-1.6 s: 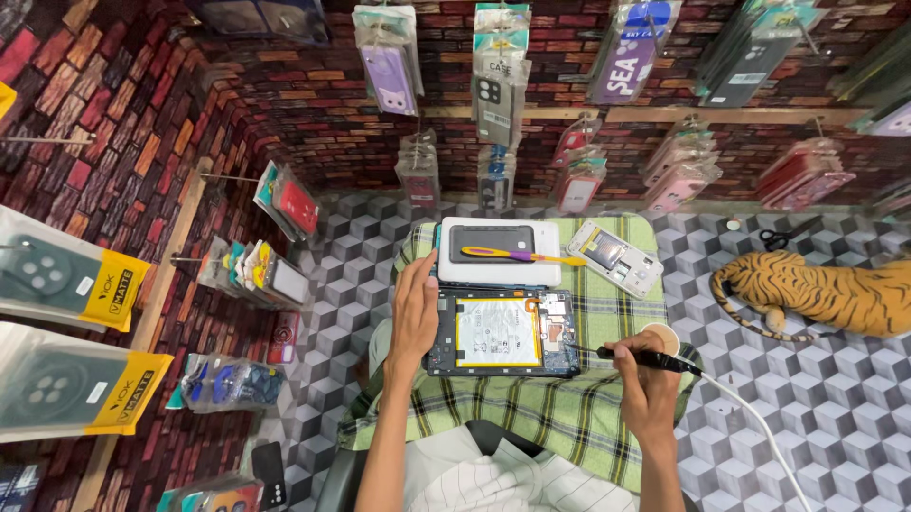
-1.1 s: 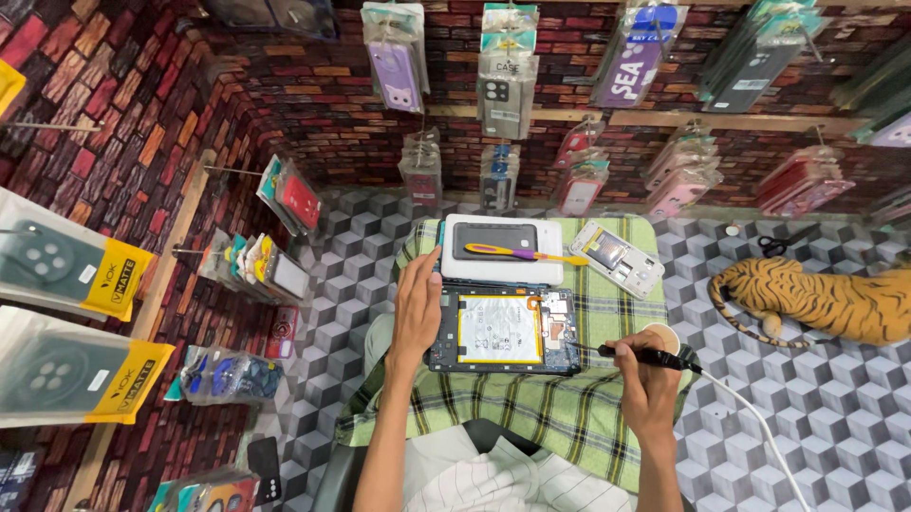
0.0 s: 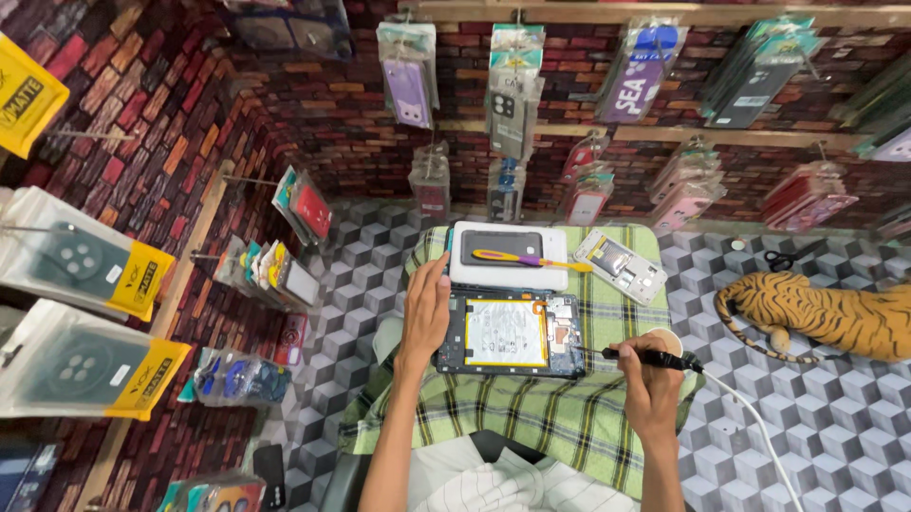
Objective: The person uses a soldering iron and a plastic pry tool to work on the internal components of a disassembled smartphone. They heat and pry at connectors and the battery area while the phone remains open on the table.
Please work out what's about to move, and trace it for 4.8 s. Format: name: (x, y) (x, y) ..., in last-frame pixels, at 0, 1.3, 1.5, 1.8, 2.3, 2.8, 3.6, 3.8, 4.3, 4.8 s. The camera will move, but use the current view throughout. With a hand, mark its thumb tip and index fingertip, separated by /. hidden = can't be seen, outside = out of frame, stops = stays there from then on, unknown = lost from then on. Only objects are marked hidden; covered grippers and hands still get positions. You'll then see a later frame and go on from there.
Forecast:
black soldering iron with white cord: (646, 357) (653, 353) (655, 354) (658, 357) (659, 361) (658, 363) (662, 366) (663, 364) (667, 364) (672, 367)
left hand: (444, 276)/(446, 255) (451, 275)/(453, 254) (452, 277)/(455, 255) (454, 279)/(456, 258) (455, 282)/(457, 261) (452, 283)/(455, 262) (454, 284)/(458, 263) (455, 284)/(459, 263) (459, 286)/(461, 263) (463, 290)/(466, 268)
right hand: (627, 348)/(621, 351) (632, 345)/(628, 348) (633, 346)/(629, 349) (637, 348)/(632, 351) (637, 352)/(635, 354) (636, 354)/(633, 358) (640, 356)/(636, 359) (642, 356)/(636, 358) (645, 356)/(642, 360) (650, 359)/(645, 361)

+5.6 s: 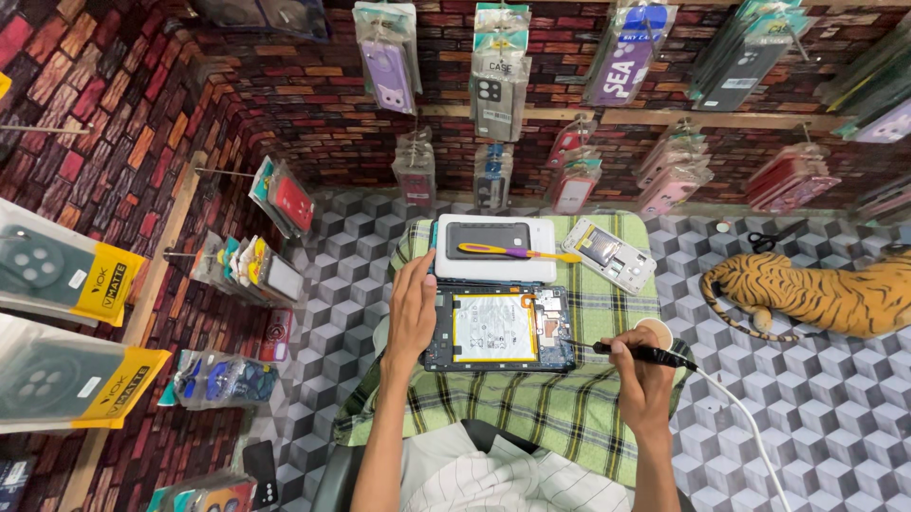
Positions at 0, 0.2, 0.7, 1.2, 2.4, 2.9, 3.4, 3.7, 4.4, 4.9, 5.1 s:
left hand: (430, 275)/(433, 252) (427, 274)/(431, 251) (434, 277)/(437, 255) (433, 281)/(439, 258) (438, 282)/(444, 260) (440, 282)/(447, 261) (442, 280)/(448, 259) (442, 280)/(448, 259) (435, 278)/(444, 260) (365, 232)/(388, 226) (362, 246)/(364, 249)

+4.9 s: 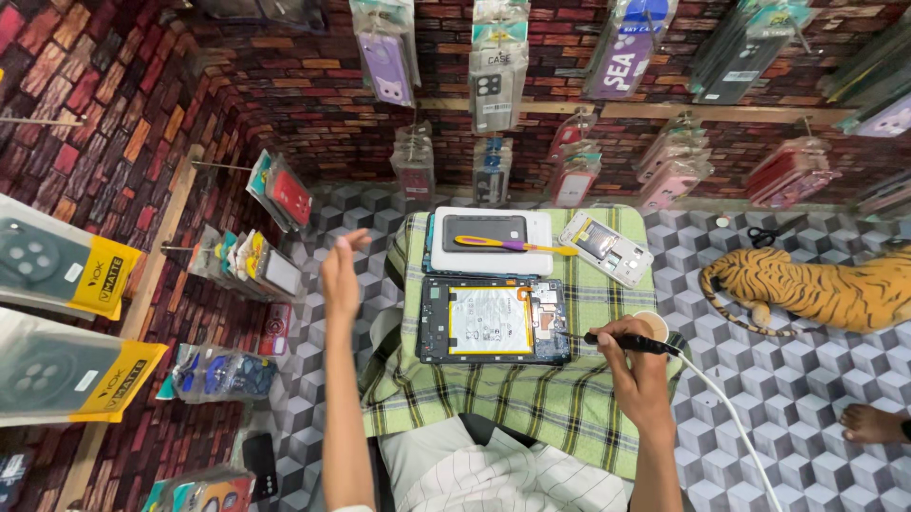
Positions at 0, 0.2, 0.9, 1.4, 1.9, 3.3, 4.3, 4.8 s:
left hand: (344, 221)/(369, 215) (343, 236)/(346, 239) (373, 453)/(368, 455) (408, 402)/(403, 402) (353, 293)/(342, 279) (484, 377)/(484, 327) (489, 379)/(490, 330) (490, 379)/(491, 332)
right hand: (601, 335)/(601, 333) (601, 334)/(599, 333) (600, 337)/(599, 342) (599, 341)/(600, 345) (601, 345)/(601, 348) (602, 347)/(602, 349) stops

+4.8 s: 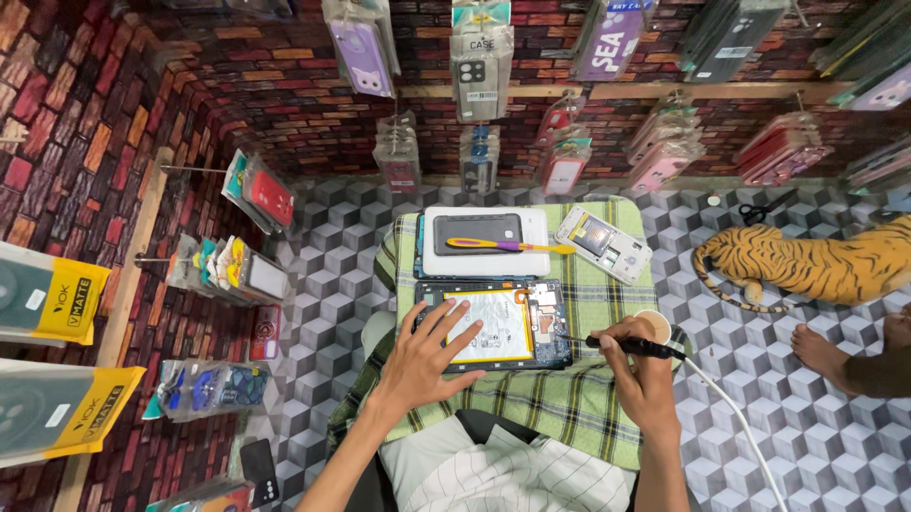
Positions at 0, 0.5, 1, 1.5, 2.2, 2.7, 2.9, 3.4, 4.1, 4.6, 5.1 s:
yellow and purple toothbrush-like pry tool: (510, 245) (510, 245) (510, 245) (510, 245) (510, 245) (510, 245) (510, 245) (507, 249) (508, 231) (436, 277) (449, 300)
left hand: (480, 374)/(479, 325) (483, 371)/(481, 322) (486, 372)/(483, 323) (485, 372)/(482, 323) (482, 375)/(479, 324) (480, 375)/(474, 326) (477, 300)/(474, 276) (506, 255)/(507, 242) (509, 234)/(512, 227) (445, 271)/(445, 266) (447, 295)/(453, 291)
right hand: (604, 337)/(603, 340) (620, 327)/(616, 332) (618, 327)/(614, 332) (619, 341)/(613, 344) (610, 348)/(606, 347) (605, 333)/(600, 341) (600, 333)/(598, 341) stops

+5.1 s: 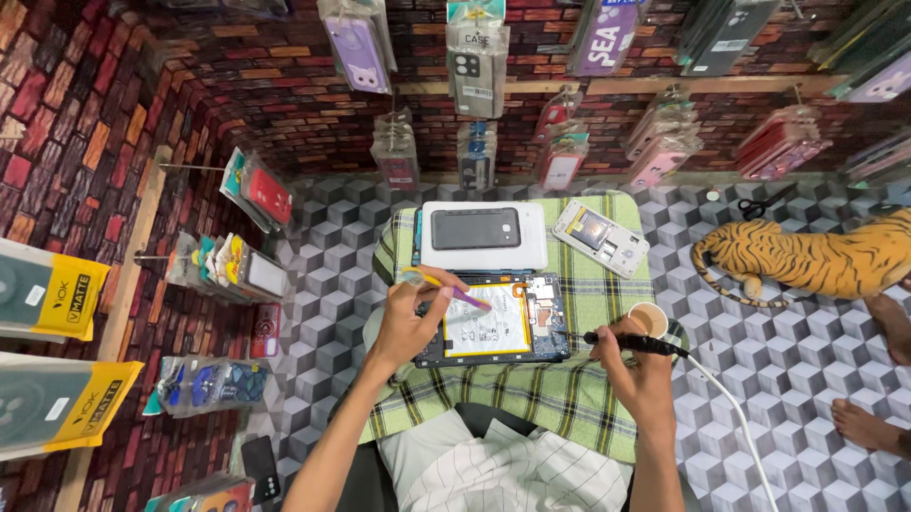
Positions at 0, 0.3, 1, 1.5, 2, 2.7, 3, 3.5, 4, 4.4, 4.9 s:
black soldering iron with white cord: (633, 341) (633, 342) (633, 346) (627, 357) (634, 346) (646, 362) (648, 359) (645, 358) (645, 384) (638, 394) (617, 404)
yellow and purple toothbrush-like pry tool: (451, 290) (492, 287) (472, 284) (472, 286) stops
left hand: (448, 288)/(454, 284) (494, 291)/(502, 285) (473, 285)/(477, 281) (472, 286)/(473, 282) stops
right hand: (602, 331)/(601, 343) (602, 332)/(601, 340) (598, 338)/(598, 342) (596, 347)/(593, 346) (606, 335)/(599, 342) (620, 349)/(609, 353) (616, 349)/(607, 353) (616, 347)/(608, 355) (620, 366)/(611, 369) (617, 376)/(608, 375) (599, 380)/(595, 382)

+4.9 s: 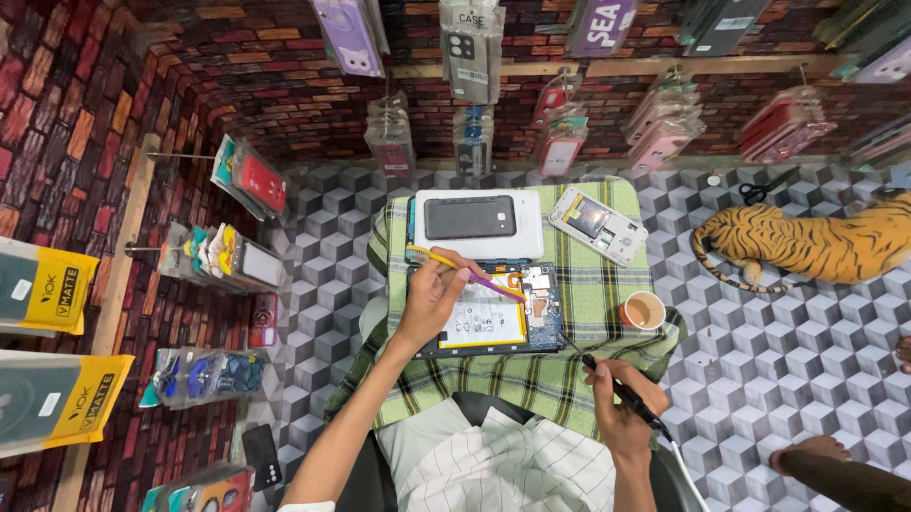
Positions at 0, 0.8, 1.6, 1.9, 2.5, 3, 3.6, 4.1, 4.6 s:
black soldering iron with white cord: (621, 388) (617, 394) (614, 397) (609, 400) (611, 397) (607, 398) stops

